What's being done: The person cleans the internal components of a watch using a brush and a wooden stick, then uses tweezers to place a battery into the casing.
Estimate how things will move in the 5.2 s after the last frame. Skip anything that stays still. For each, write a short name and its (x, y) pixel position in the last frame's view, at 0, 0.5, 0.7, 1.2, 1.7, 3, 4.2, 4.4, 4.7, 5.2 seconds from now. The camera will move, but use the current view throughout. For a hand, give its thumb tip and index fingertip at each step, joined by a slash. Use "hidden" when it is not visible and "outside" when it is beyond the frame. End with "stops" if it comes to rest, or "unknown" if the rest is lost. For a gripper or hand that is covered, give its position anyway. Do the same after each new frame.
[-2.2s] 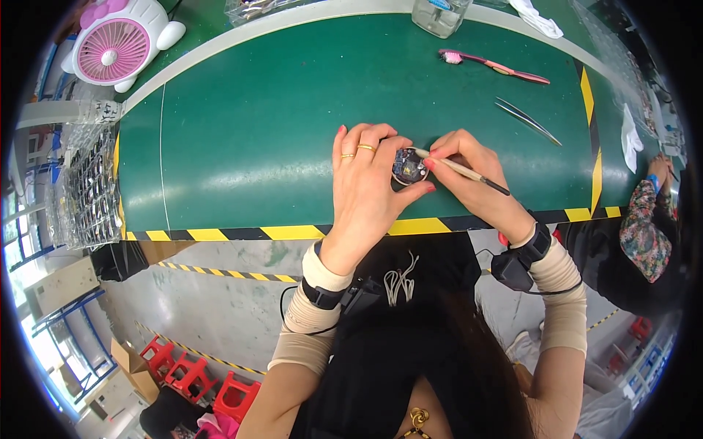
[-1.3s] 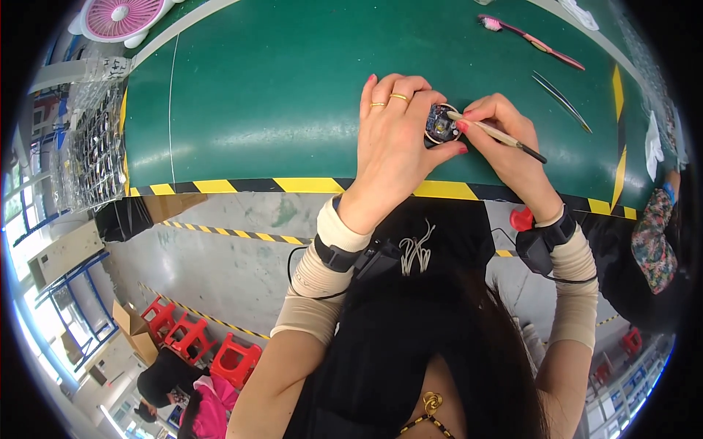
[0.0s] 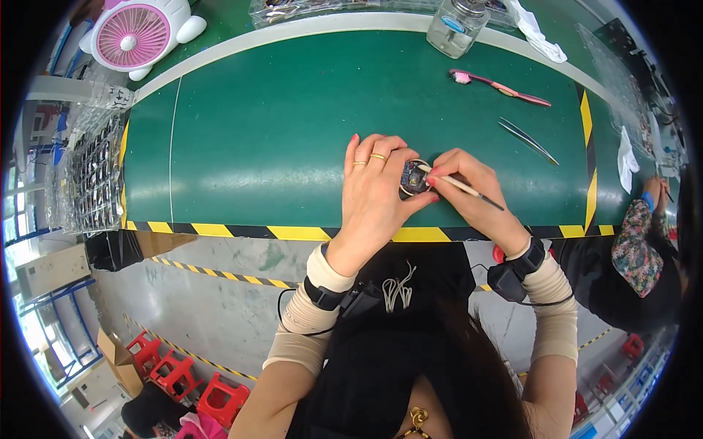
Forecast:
round open watch case with attached battery: (415, 177) (415, 175) (416, 179) (417, 182) (422, 188) (416, 199) (430, 187) stops
wooden stick with black end: (461, 187) (476, 182) (471, 187) (465, 201) (460, 206) (459, 214) (464, 214) (463, 214) (460, 220) (462, 221)
left hand: (427, 192)/(413, 158) (430, 194)/(407, 155) (425, 196)/(403, 160) (425, 196)/(405, 165) (431, 215)/(405, 174) (409, 220)/(422, 177) (429, 202)/(424, 171) stops
right hand: (431, 182)/(434, 175) (440, 175)/(447, 172) (438, 178)/(444, 173) (434, 193)/(438, 186) (433, 194)/(438, 186) (430, 202)/(437, 198) (434, 198)/(443, 195) stops

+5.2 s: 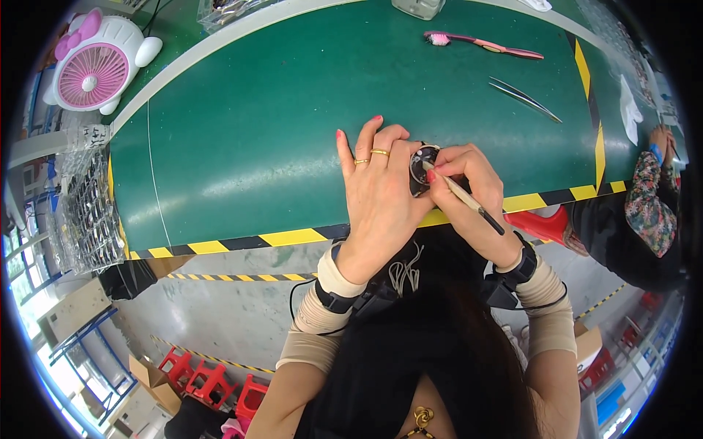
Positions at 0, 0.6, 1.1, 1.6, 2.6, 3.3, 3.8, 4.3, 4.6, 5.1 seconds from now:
round open watch case with attached battery: (426, 166) (425, 165) (427, 166) (427, 164) (391, 133) (397, 131) stops
wooden stick with black end: (465, 198) (462, 199) (470, 194) (469, 191) (497, 149) stops
metal tweezers: (525, 99) (525, 99) (525, 99) (525, 99) (514, 84) outside outside (527, 7) (535, 15) (520, 63)
pink toothbrush: (484, 44) (484, 44) (484, 44) (484, 44) (484, 44) (484, 44) (484, 44) (484, 44) (484, 44) (500, 34)
white tissue: (536, 3) (536, 3) (536, 3) (536, 3) (536, 3) (536, 3) (536, 3) outside (519, 3) (530, 14)
left hand: (425, 178)/(415, 150) (424, 177)/(413, 148) (428, 178)/(416, 148) (429, 177)/(415, 148) (407, 152)/(375, 116) stops
right hand: (431, 177)/(441, 172) (429, 180)/(439, 173) (432, 174)/(445, 167) (434, 174)/(443, 171) (520, 87)/(515, 69) outside outside (529, 2)/(531, 3) (523, 8)/(525, 3) (488, 34)/(484, 18)

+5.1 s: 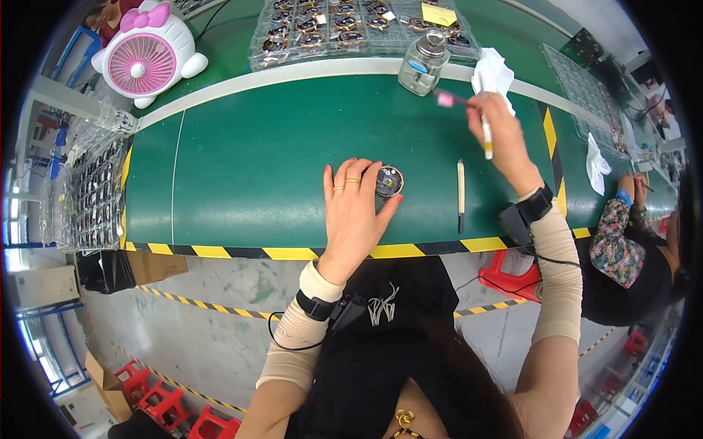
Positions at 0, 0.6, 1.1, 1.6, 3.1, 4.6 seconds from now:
round open watch case with attached battery: (388, 181) (384, 181) (380, 182) (374, 181) (381, 183) (304, 99)
metal tweezers: (485, 130) (488, 62) (487, 63) (452, 146) (421, 160) (460, 140)
pink toothbrush: (475, 106) (485, 59) (483, 60) (457, 142) (436, 156) (454, 143)
left hand: (392, 196)/(376, 164) (393, 197)/(371, 158) (390, 199)/(372, 164) (385, 198)/(363, 166) (390, 201)/(372, 169) (305, 94)/(296, 92)
right hand: (466, 107)/(464, 94) (458, 45)/(458, 39) (455, 45)/(457, 40) (440, 144)/(439, 137) (411, 176)/(418, 167) (433, 141)/(438, 137)

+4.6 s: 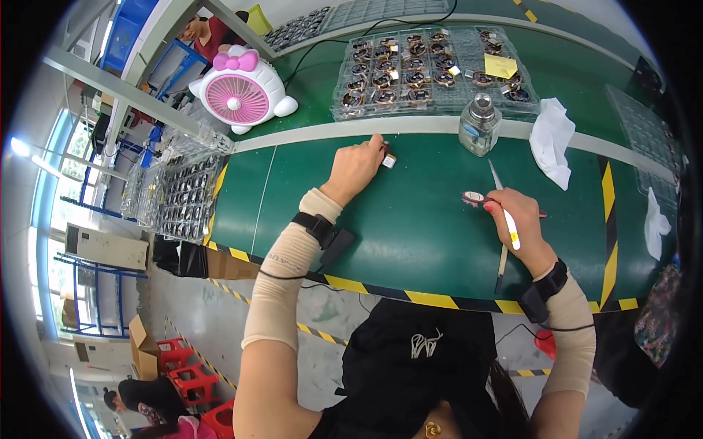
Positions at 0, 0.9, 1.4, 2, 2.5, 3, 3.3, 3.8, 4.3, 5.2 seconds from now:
round open watch case with attached battery: (381, 150) (436, 205) (436, 205) (438, 209) (437, 208) (436, 206) (437, 209) (437, 206) (437, 205) (436, 188)
metal tweezers: (504, 205) (466, 207) (468, 210) (471, 215) (472, 214) (473, 200) (474, 204) (472, 200) (473, 198) (502, 193)
pink toothbrush: (504, 206) (483, 206) (482, 207) (486, 214) (485, 213) (487, 199) (487, 203) (487, 199) (488, 198) (497, 191)
left hand: (382, 146)/(375, 143) (436, 176)/(446, 194) (436, 175)/(446, 194) (432, 179)/(445, 197) (434, 179)/(447, 198) (433, 176)/(447, 195) (434, 178)/(448, 196) (435, 178)/(448, 195) (432, 174)/(445, 192) (429, 170)/(443, 170)
right hand: (485, 203)/(490, 199) (459, 208)/(466, 204) (457, 213)/(463, 208) (459, 218)/(466, 212) (457, 215)/(469, 211) (454, 210)/(468, 207) (455, 214)/(470, 211) (454, 209)/(469, 207) (452, 209)/(467, 205) (474, 194)/(476, 188)

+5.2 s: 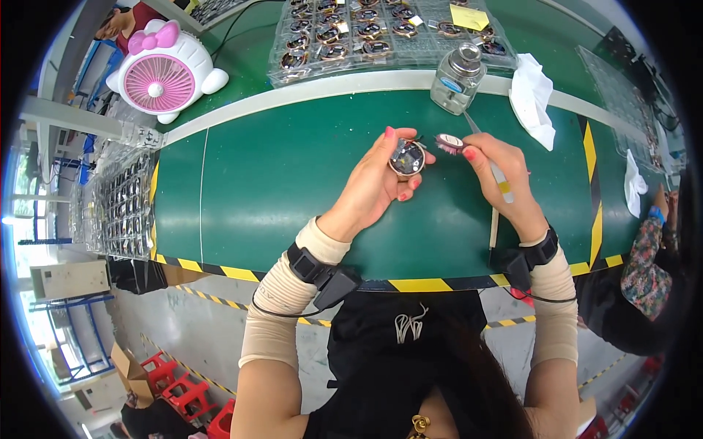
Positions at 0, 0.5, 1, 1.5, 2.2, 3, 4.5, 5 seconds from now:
metal tweezers: (490, 159) (510, 141) (482, 146) (447, 168) (447, 148) (449, 151) (444, 158) (473, 165)
pink toothbrush: (483, 157) (505, 144) (474, 143) (463, 164) (462, 148) (463, 150) (465, 158) (484, 165)
left hand: (397, 137)/(412, 134) (426, 180)/(424, 139) (423, 176)/(412, 134) (421, 181)/(413, 148) (419, 189)/(414, 156) (420, 186)/(412, 153) (424, 179)/(415, 143) (424, 188)/(414, 148)
right hand: (456, 161)/(458, 155) (486, 130)/(476, 136) (446, 136)/(446, 131) (437, 168)/(439, 163) (438, 167)/(439, 162) (435, 169)/(439, 164) (427, 164)/(443, 162) (451, 168)/(460, 163)

